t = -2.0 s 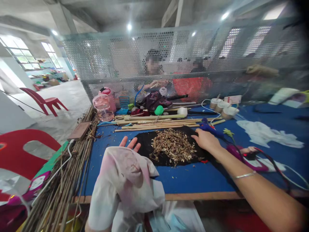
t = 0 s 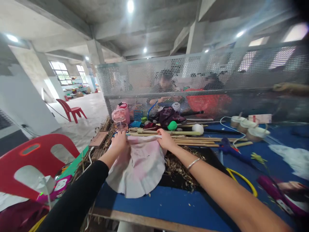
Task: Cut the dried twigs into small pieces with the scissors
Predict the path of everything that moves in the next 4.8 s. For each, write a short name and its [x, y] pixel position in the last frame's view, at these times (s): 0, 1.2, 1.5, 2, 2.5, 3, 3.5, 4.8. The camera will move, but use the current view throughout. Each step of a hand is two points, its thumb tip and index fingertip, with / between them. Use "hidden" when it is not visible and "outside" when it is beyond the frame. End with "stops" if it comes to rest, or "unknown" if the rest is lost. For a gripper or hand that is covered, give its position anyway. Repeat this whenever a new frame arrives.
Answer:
black fabric mat: [188, 169] [188, 169] [188, 169] [188, 169] [188, 169] [188, 169] [188, 169] [193, 173]
pile of chopped dried twig pieces: [181, 168] [188, 170] [190, 169] [194, 164] [189, 146] [139, 152] [140, 153] [139, 154]
left hand: [129, 140]/[129, 133] [189, 156]/[187, 150] [190, 149]/[193, 151] [192, 145]/[195, 147] [186, 134]/[190, 135] [136, 142]/[138, 139] [130, 138]/[137, 140] [192, 154]/[192, 152]
right hand: [158, 139]/[155, 134] [192, 154]/[186, 150] [195, 149]/[186, 148] [198, 146]/[192, 146] [194, 135]/[188, 134] [141, 140]/[137, 141] [143, 135]/[138, 138] [202, 153]/[194, 150]

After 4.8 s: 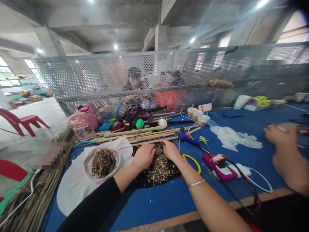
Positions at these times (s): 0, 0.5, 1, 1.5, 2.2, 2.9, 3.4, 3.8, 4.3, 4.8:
black fabric mat: [157, 166] [155, 164] [157, 162] [153, 163] [154, 163] [154, 163] stops
left hand: [154, 149]/[155, 147] [139, 150]/[143, 146] [131, 171]/[128, 167] [119, 158]/[121, 162] [148, 187]/[148, 183] [147, 186]/[148, 182] [147, 186]/[148, 182] stops
right hand: [164, 145]/[159, 143] [162, 146]/[156, 141] [134, 179]/[136, 167] [131, 170]/[127, 166] [159, 193]/[158, 182] [162, 174]/[161, 160] [157, 146]/[159, 141] [150, 150]/[151, 140] [145, 171]/[144, 162] [151, 146]/[152, 147]

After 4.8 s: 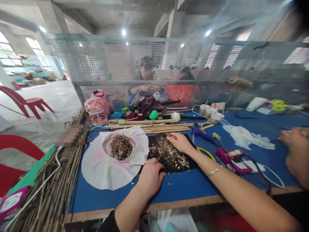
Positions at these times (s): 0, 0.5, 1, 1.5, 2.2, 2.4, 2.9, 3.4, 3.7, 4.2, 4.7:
black fabric mat: [171, 153] [171, 153] [171, 153] [171, 153] [171, 153] [171, 153] [171, 153] [171, 153] [171, 153] [170, 154] [164, 152]
pile of chopped dried twig pieces: [121, 147] [115, 148] [115, 148] [118, 147] stops
left hand: [165, 174]/[165, 170] [164, 188]/[166, 178] [164, 187]/[167, 178] [154, 173]/[157, 167] [153, 178]/[154, 169] stops
right hand: [168, 137]/[168, 138] [112, 148]/[113, 146] [111, 145]/[114, 148] [151, 161]/[146, 149] [153, 155]/[154, 144] [164, 139]/[163, 133] [160, 144]/[156, 139] [166, 141]/[163, 137] [173, 143]/[172, 135] [191, 154]/[194, 155] [179, 134]/[179, 135]

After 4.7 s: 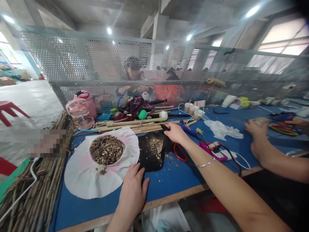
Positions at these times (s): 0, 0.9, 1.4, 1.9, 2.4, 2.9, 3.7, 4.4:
left hand: [146, 178]/[145, 168] [172, 184]/[168, 170] [131, 191]/[131, 193] [155, 153]/[153, 147] [160, 177]/[157, 167] [160, 178]/[157, 167] [160, 179]/[157, 168] [162, 180]/[159, 164]
right hand: [166, 131]/[167, 132] [161, 147]/[156, 141] [161, 147]/[160, 143] [166, 144]/[163, 140] [153, 144]/[151, 144] [154, 149]/[151, 143] [149, 129]/[150, 134] [99, 140]/[102, 144]

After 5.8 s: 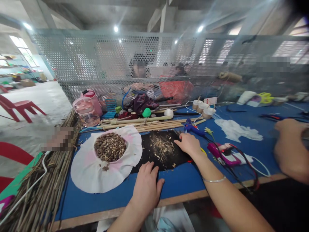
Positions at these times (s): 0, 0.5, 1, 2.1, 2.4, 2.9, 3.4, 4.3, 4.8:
black fabric mat: [162, 150] [170, 149] [170, 150] [164, 150] stops
left hand: [162, 178]/[159, 166] [159, 156]/[159, 155] [155, 152]/[156, 155] [136, 143]/[137, 142] [142, 148]/[145, 148] [154, 166]/[154, 165] [151, 165]/[153, 162] stops
right hand: [175, 139]/[181, 139] [185, 136]/[187, 138] [159, 151]/[153, 146] [170, 151]/[164, 149] [169, 148]/[167, 148] [144, 139]/[143, 139] [117, 147]/[109, 142] [155, 157]/[147, 150] [165, 149]/[161, 142]

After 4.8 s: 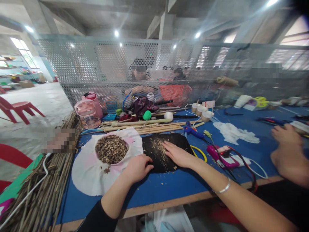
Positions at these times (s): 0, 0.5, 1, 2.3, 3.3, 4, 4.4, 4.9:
round white cloth with pink stains: [107, 161] [107, 161] [107, 161] [107, 161] [107, 161] [104, 161] [103, 162] [100, 161]
left hand: [152, 166]/[152, 163] [152, 166]/[152, 163] [152, 166]/[153, 163] [152, 166]/[152, 163] [144, 163]/[144, 160] [132, 146]/[134, 145] [124, 144]/[127, 142] [116, 142]/[115, 138]
right hand: [165, 151]/[161, 144] [165, 149]/[155, 145] [155, 141]/[151, 144] [168, 155]/[165, 159] [153, 156]/[146, 152] [148, 148]/[148, 150] [132, 133]/[130, 134] [134, 149]/[134, 149]

